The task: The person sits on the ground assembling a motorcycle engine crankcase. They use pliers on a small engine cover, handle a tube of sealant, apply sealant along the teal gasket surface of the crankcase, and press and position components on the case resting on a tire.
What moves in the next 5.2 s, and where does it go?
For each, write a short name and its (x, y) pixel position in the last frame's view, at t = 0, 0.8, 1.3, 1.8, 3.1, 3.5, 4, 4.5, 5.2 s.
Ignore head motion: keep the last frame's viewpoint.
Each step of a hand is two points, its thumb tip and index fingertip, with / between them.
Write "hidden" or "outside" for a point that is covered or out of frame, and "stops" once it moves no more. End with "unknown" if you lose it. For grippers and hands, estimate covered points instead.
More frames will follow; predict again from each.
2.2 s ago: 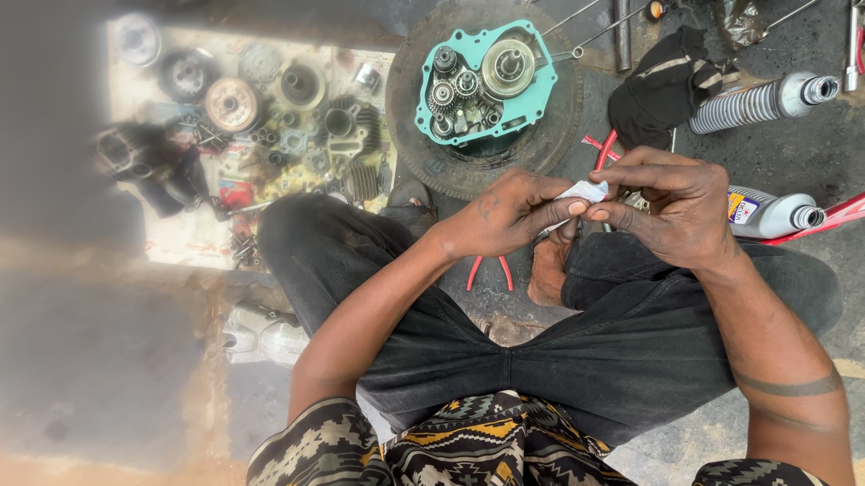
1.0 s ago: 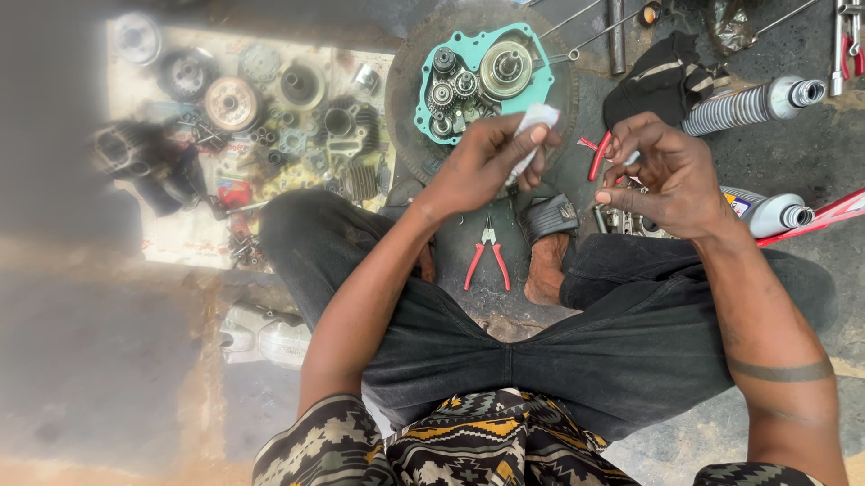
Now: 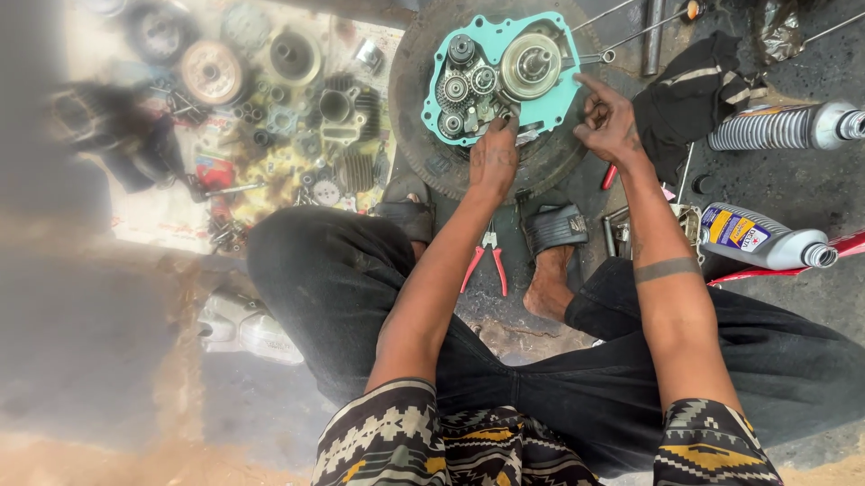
small silver-white sealant tube: (527, 132) (525, 132) (523, 134) (512, 142) (502, 140) (499, 144) (498, 142) (494, 142) (489, 143)
left hand: (503, 141)/(511, 119) (512, 140)/(516, 122) (511, 136)/(513, 123) (495, 151)/(509, 122) (492, 153)/(500, 123) (488, 152)/(500, 126) (486, 150)/(497, 126) stops
right hand: (580, 130)/(576, 76) (574, 138)/(574, 83) (593, 143)/(575, 109) (534, 152)/(570, 93) (521, 178)/(541, 126) (503, 173)/(545, 119) (506, 180)/(537, 132) (527, 174)/(546, 124) (508, 172)/(550, 125)

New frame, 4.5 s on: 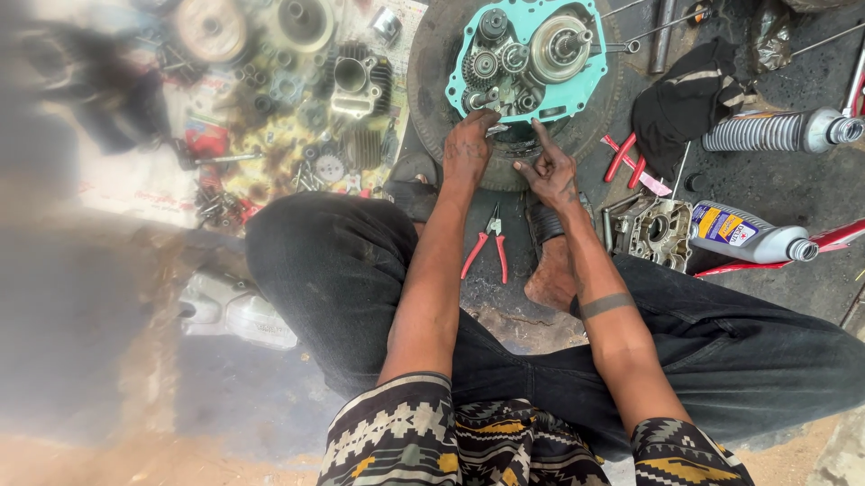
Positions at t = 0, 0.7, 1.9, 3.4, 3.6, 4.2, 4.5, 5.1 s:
small silver-white sealant tube: (496, 130) (491, 131) (484, 131) (559, 171) (556, 172) (543, 159) (543, 157) (426, 92)
left hand: (484, 136)/(497, 114) (483, 138)/(495, 115) (485, 131)/(490, 115) (563, 182)/(571, 170) (555, 182)/(564, 168) (525, 174)/(529, 163) (517, 172)/(524, 150) (451, 89)/(435, 93)
right hand: (520, 167)/(544, 118) (502, 163)/(547, 120) (502, 153)/(536, 107) (558, 215)/(577, 154) (551, 219)/(571, 161) (541, 199)/(544, 148) (552, 193)/(541, 151) (507, 167)/(540, 117)

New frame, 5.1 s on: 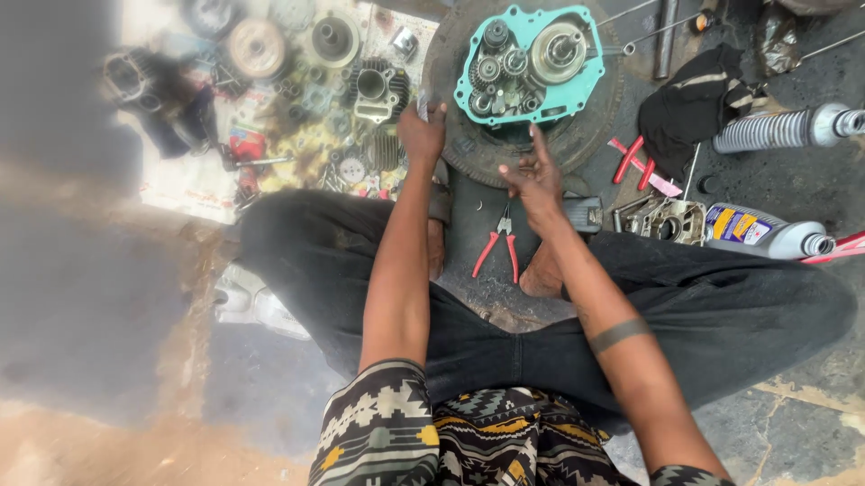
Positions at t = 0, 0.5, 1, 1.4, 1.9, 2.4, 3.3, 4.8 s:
small silver-white sealant tube: (423, 109) (443, 116) (442, 117) (444, 116) (444, 118) (444, 119) (437, 114) (443, 106)
left hand: (446, 105)/(432, 109) (459, 109)/(449, 108) (460, 111)/(456, 114) (461, 110)/(455, 111) (463, 111)/(458, 109) (460, 111)/(454, 106) (454, 110)/(445, 103) (448, 106)/(447, 95)
right hand: (500, 174)/(531, 127) (462, 155)/(523, 124) (470, 156)/(525, 131) (478, 151)/(531, 113) (460, 170)/(502, 118) (461, 156)/(513, 110) (464, 171)/(513, 132) (443, 171)/(482, 118)

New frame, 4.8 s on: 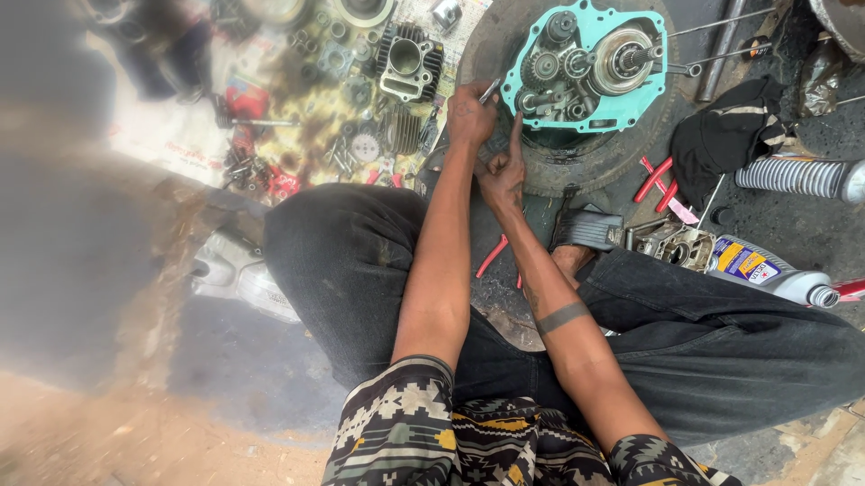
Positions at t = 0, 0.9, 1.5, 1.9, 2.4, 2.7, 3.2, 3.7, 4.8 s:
small silver-white sealant tube: (488, 93) (464, 80) (481, 50) (588, 99) (657, 149) (609, 134) (549, 111) (525, 106) hidden
left hand: (494, 94)/(494, 82) (480, 76)/(471, 68) (473, 46)/(478, 48) (595, 105)/(579, 108) (657, 158)/(652, 125) (621, 147)/(616, 132) (544, 118)/(543, 88) (512, 95)/(505, 100) (536, 13)/(544, 3)
right hand: (474, 162)/(527, 114) (476, 152)/(526, 103) (471, 160)/(491, 126) (601, 165)/(642, 106) (634, 209)/(677, 140) (600, 190)/(626, 129) (551, 156)/(554, 123) (515, 155)/(522, 110) (459, 112)/(470, 93)

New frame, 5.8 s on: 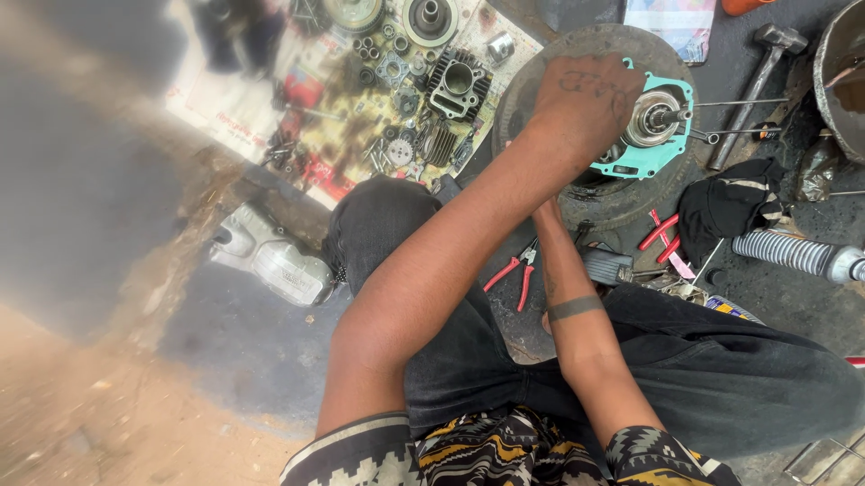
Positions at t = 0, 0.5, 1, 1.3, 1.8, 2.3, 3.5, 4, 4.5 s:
left hand: (622, 94)/(632, 87) (620, 98)/(620, 104) (627, 108)/(606, 117) (633, 112)/(631, 117) (637, 104)/(635, 111) (632, 87)/(670, 33) (656, 111)/(660, 67) (654, 111)/(652, 74) (650, 102)/(646, 65)
right hand: (510, 160)/(514, 150) (486, 136)/(493, 130) (504, 130)/(506, 128) (499, 119)/(522, 131) (503, 126)/(507, 127) (644, 167)/(646, 102) (746, 161)/(710, 124) (769, 149)/(734, 108) (738, 161)/(718, 120)

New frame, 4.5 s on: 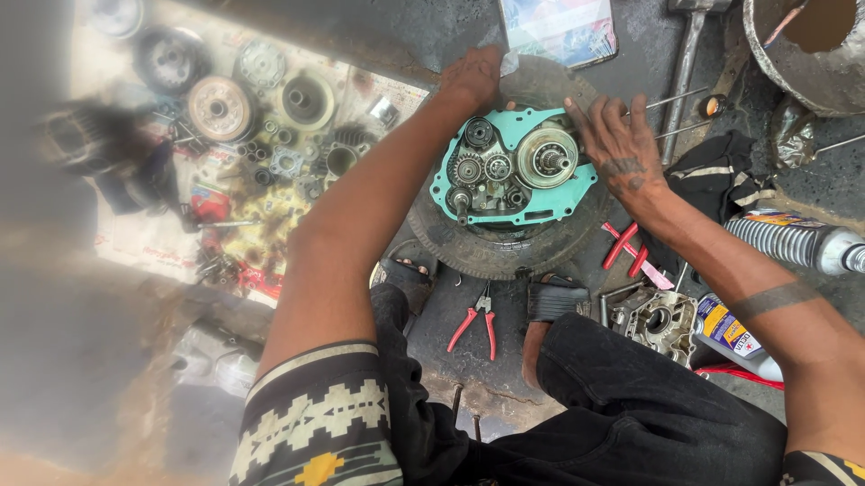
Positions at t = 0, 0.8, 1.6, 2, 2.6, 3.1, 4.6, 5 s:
small silver-white sealant tube: (508, 63) (498, 67) (442, 71) (435, 87) (435, 90) (436, 91) hidden hidden
left hand: (512, 97)/(497, 61) (501, 107)/(486, 67) (452, 104)/(432, 68) (444, 116)/(424, 85) (444, 119)/(425, 89) (444, 119)/(427, 90) (440, 134)/(419, 111) (439, 134)/(419, 109)
right hand: (609, 133)/(571, 99) (642, 131)/(615, 91) (410, 186)/(472, 153) (423, 161)/(487, 140) (418, 176)/(477, 149) (414, 196)/(474, 172) (404, 187)/(481, 167) (407, 188)/(478, 172)

